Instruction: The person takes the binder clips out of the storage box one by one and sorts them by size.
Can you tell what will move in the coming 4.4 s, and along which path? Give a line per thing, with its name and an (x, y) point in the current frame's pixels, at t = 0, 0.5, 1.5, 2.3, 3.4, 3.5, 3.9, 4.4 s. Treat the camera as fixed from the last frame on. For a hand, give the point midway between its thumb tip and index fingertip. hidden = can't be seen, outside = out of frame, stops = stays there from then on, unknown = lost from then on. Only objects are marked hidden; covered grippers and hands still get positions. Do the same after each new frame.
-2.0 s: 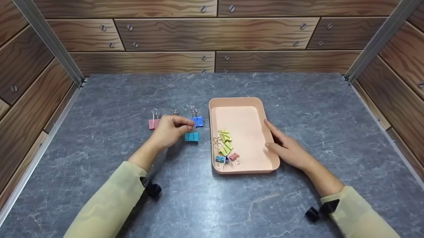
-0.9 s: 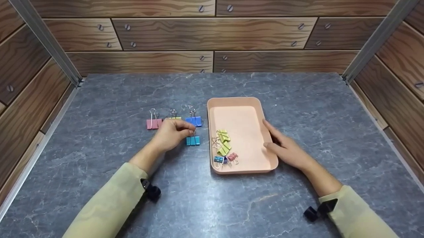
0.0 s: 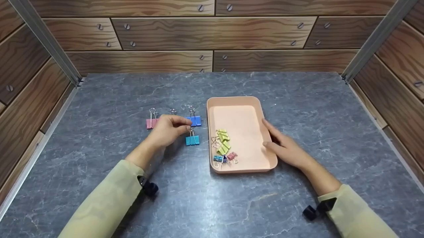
left hand: (198, 129) (202, 121) (223, 137) (227, 142) (228, 145) (228, 144) (229, 143) (230, 136)

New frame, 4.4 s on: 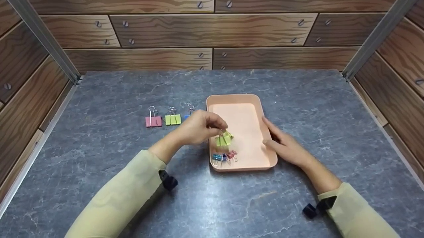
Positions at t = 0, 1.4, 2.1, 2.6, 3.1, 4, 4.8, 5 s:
medium yellow-green binder clip: (223, 140) (173, 131) (170, 139) stops
left hand: (229, 134) (183, 123) (180, 131) (181, 132) (181, 132) (180, 127) (222, 123) (227, 128)

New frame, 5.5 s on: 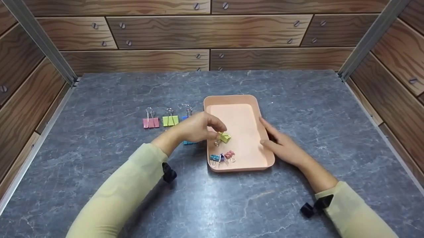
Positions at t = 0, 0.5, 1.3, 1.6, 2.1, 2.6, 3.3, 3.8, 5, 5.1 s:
medium yellow-green binder clip: (225, 138) (225, 137) (226, 138) (227, 138) (228, 138) (226, 133) (202, 116) (167, 118) (147, 139) (147, 140)
left hand: (228, 137) (228, 140) (230, 141) (232, 143) (233, 140) (234, 128) (209, 111) (175, 112) (156, 131) (156, 132)

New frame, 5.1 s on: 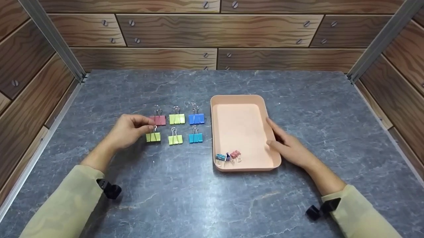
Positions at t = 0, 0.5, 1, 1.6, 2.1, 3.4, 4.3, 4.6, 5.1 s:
left hand: (163, 130) (163, 132) (163, 132) (163, 130) (167, 120) (246, 150) (247, 161) stops

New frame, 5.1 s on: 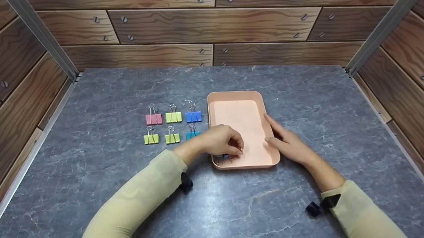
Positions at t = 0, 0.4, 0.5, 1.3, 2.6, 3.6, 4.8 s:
small pink binder clip: (240, 151) hidden hidden hidden (192, 141) (193, 152) (195, 155)
left hand: (246, 155) (247, 153) (247, 152) (239, 130) (202, 140) (203, 149) (204, 151)

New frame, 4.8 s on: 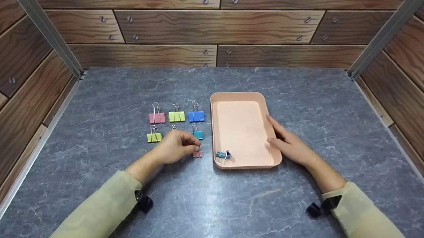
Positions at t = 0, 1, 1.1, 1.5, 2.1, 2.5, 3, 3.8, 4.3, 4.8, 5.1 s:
small blue binder clip: (229, 155) (229, 155) (229, 155) (229, 155) (229, 155) (231, 154) (233, 151) (233, 149) (235, 151) (233, 142) (222, 136)
left hand: (206, 150) (220, 139) (227, 140) (239, 149) (237, 159) (241, 158) (243, 155) (240, 154) (241, 149) (242, 139) (232, 133)

